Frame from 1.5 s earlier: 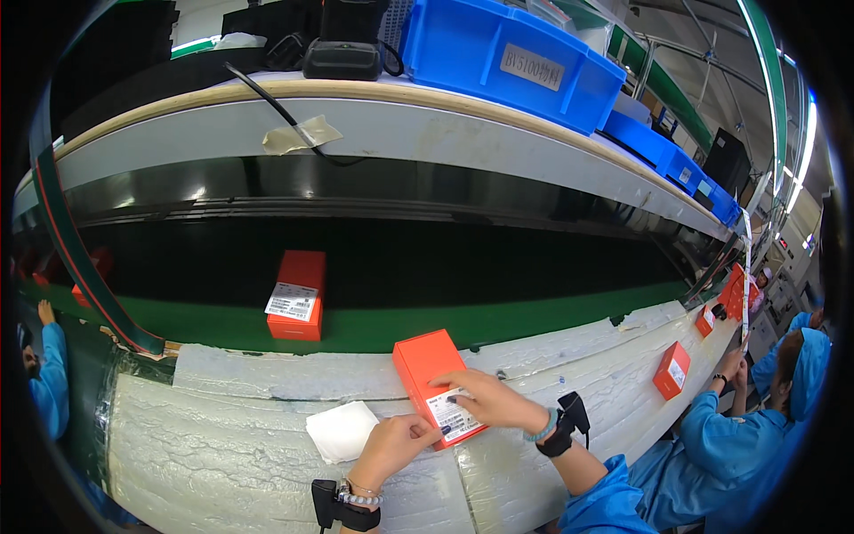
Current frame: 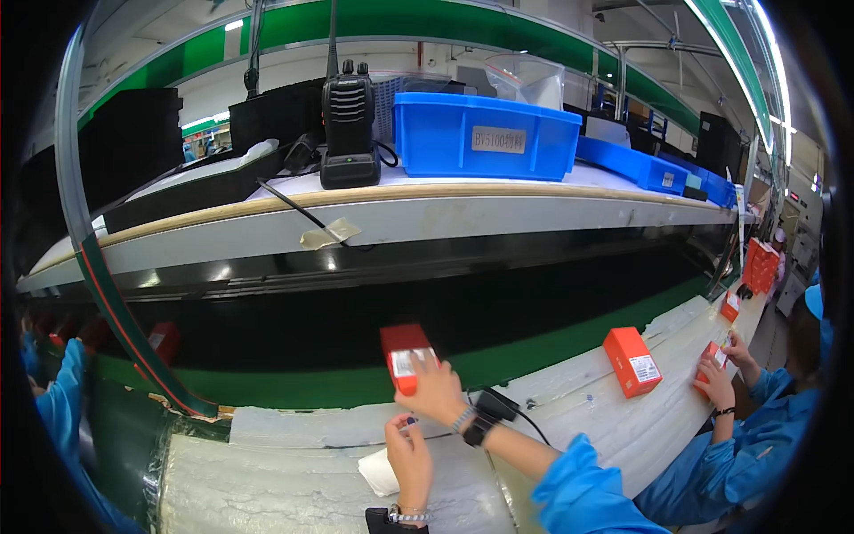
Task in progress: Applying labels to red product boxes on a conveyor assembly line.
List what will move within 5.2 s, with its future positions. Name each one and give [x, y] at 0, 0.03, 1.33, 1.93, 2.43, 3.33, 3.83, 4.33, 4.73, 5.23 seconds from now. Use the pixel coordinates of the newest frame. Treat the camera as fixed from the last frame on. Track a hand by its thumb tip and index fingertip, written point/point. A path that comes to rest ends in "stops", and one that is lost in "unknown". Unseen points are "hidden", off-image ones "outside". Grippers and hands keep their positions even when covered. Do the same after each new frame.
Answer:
red product box: [407, 356] [415, 362] [463, 417] stops
white barcode label: [411, 362] [421, 366] [433, 453] [454, 447] [421, 447] [477, 434] [473, 437] [471, 437] [472, 424] [472, 437]
left hand: [415, 423]/[403, 414] [416, 424]/[407, 416] [399, 433]/[410, 417] [446, 430]/[452, 425] [398, 425]/[414, 410] [436, 440]/[434, 446] [463, 460]/[457, 468] [463, 460]/[456, 468] [455, 453]/[455, 465] [465, 462]/[458, 467]
right hand: [403, 395]/[419, 354] [410, 401]/[426, 359] [434, 429]/[426, 411] [443, 420]/[435, 398] [435, 435]/[414, 429] [473, 426]/[448, 401] [473, 427]/[446, 403] [474, 428]/[451, 406] [477, 418]/[459, 394] [476, 428]/[455, 408]

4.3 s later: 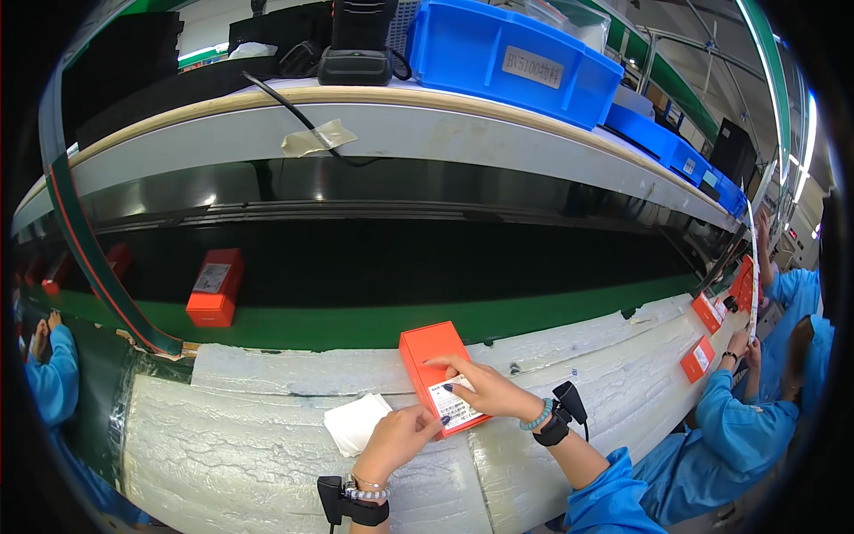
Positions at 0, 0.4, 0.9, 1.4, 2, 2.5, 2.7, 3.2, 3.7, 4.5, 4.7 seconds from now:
left hand: [439, 422]/[430, 430] [431, 414]/[429, 426] [440, 425]/[432, 429] [441, 426]/[431, 428] [433, 411]/[430, 423] [455, 434]/[439, 374] [455, 434]/[437, 373] [431, 421]/[420, 392] [435, 428]/[427, 422] [440, 428]/[429, 423] [442, 427]/[431, 422]
right hand: [455, 389]/[432, 360] [459, 377]/[442, 349] [457, 389]/[437, 364] [455, 387]/[436, 366] [447, 398]/[429, 370] [455, 406]/[433, 381] [484, 436]/[464, 418] [463, 395]/[449, 369] [453, 395]/[439, 370] unknown

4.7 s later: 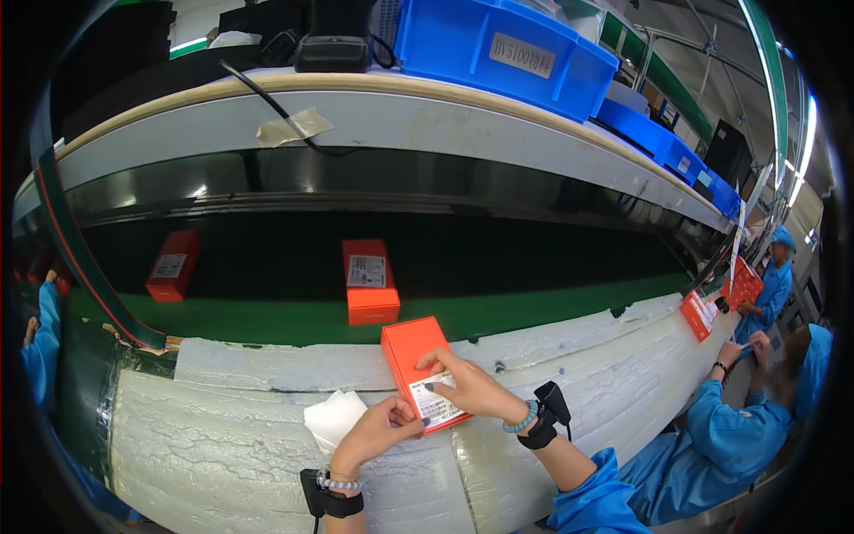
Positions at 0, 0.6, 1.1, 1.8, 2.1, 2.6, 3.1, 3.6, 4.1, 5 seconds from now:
red product box: [426, 374] [426, 378] [689, 368] [689, 368] [689, 368] [689, 368] [689, 368] [689, 368] hidden hidden
red product box: [370, 282] [370, 282] [370, 282] [430, 319] [436, 399] stops
white barcode label: [438, 399] [540, 378] [605, 357] hidden hidden hidden hidden hidden hidden hidden
white barcode label: [367, 271] [367, 271] [367, 271] [433, 307] [427, 417] [426, 413] [405, 398] [463, 424] [458, 428] [455, 431]
left hand: [424, 425]/[413, 420] [395, 396]/[398, 404] [395, 388]/[398, 396] [397, 393]/[399, 398] [395, 390]/[395, 400] [409, 389]/[410, 391] [328, 369]/[350, 375] [365, 379]/[355, 386] [434, 452]/[427, 451] [436, 451]/[427, 451]
right hand: [434, 386]/[423, 366] [400, 392]/[388, 369] [532, 336]/[527, 319] [421, 351]/[442, 313] [437, 461]/[442, 423] [431, 407]/[410, 372] [441, 410]/[421, 389] [471, 411]/[438, 384] [459, 417]/[430, 388] [454, 415]/[427, 392]

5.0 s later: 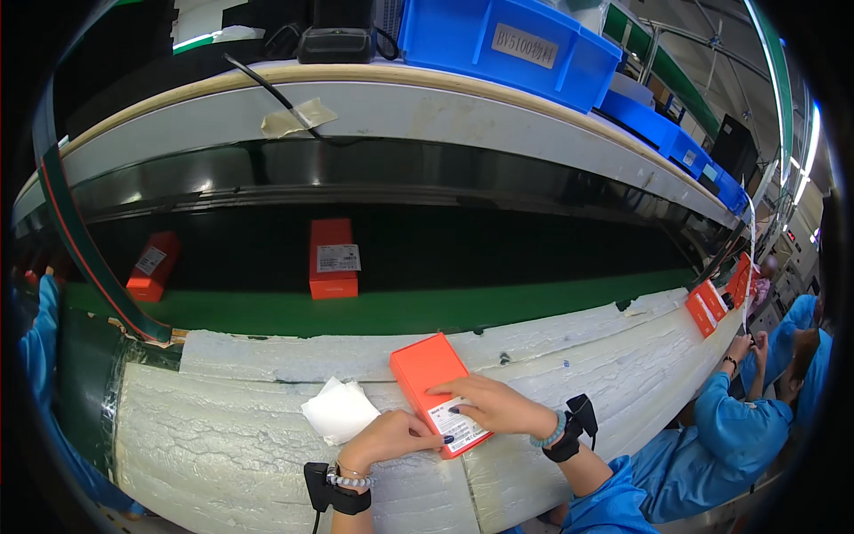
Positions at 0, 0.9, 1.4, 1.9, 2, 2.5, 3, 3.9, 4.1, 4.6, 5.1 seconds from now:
red product box: [439, 394] [559, 360] [703, 362] [703, 362] [703, 362] [703, 362] [703, 362] [703, 362] [703, 362] hidden hidden
red product box: [334, 258] [334, 258] [334, 258] [401, 257] [403, 254] [422, 308] [439, 362] stops
white barcode label: [459, 423] [579, 370] hidden hidden hidden hidden hidden hidden hidden hidden hidden
white barcode label: [338, 258] [338, 258] [338, 258] [414, 255] [412, 257] [432, 309] [451, 386] [417, 375] [464, 353] [460, 385] [457, 387]
white label backing paper: hidden hidden hidden hidden hidden hidden hidden [377, 384] [396, 390] [410, 437] [410, 437]
left hand: [440, 445]/[431, 445] [422, 419]/[421, 425] [434, 391]/[426, 391] [436, 396]/[429, 397] [435, 395]/[428, 396] [409, 382]/[410, 384] [406, 374]/[402, 376] [345, 367]/[360, 367] [362, 369]/[375, 374] [422, 405]/[413, 412] [427, 413]/[416, 413]
right hand: [458, 409]/[431, 385] [527, 369]/[521, 358] [424, 323]/[422, 290] [383, 278]/[413, 248] [382, 285]/[412, 252] [413, 340]/[432, 302] [426, 418]/[442, 379] [438, 376]/[426, 373] [471, 354]/[454, 334] [448, 375]/[425, 349] [447, 377]/[424, 353]

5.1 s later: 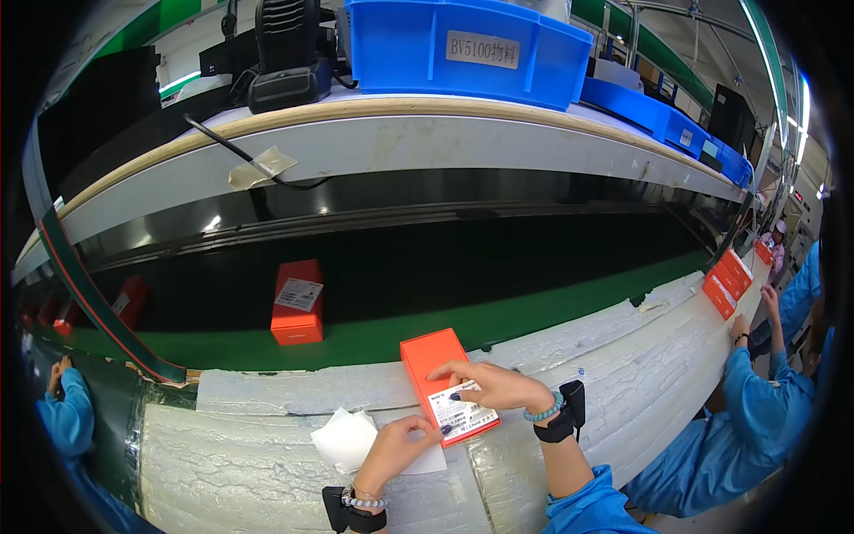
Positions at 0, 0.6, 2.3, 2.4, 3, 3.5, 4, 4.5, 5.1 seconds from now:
red product box: [298, 302] [298, 302] [384, 292] [386, 291] [435, 376] [452, 412] stops
white barcode label: [462, 410] [462, 409] [655, 345] [655, 345] hidden hidden hidden hidden hidden
white barcode label: [299, 294] [299, 294] [386, 284] [389, 284] [430, 392] [435, 463] [427, 443] [400, 429] [476, 450]
left hand: [440, 434]/[430, 434] [439, 434]/[431, 434] [427, 401]/[420, 406] [427, 401]/[421, 405] [401, 397]/[401, 398] [420, 414]/[416, 413] [426, 415]/[424, 409] [393, 404]/[406, 393] [359, 408]/[353, 409]
right hand: [457, 397]/[431, 375] [456, 398]/[433, 377] [391, 337]/[395, 294] [386, 333]/[394, 292] [436, 425]/[455, 376] [458, 465]/[457, 428] [453, 413]/[437, 389] [445, 415]/[422, 396] [485, 411]/[460, 378]

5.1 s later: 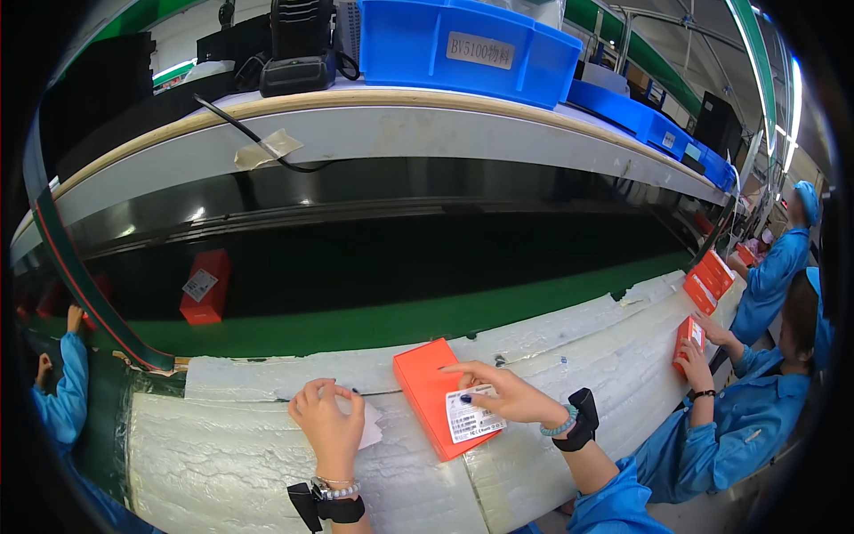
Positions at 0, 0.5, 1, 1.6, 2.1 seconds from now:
white barcode label: [474, 413] [461, 424] [461, 425] [461, 426] [449, 427]
left hand: [349, 393]/[343, 394] [441, 448]/[433, 450] stops
right hand: [473, 396]/[448, 363] [455, 411]/[430, 390] stops

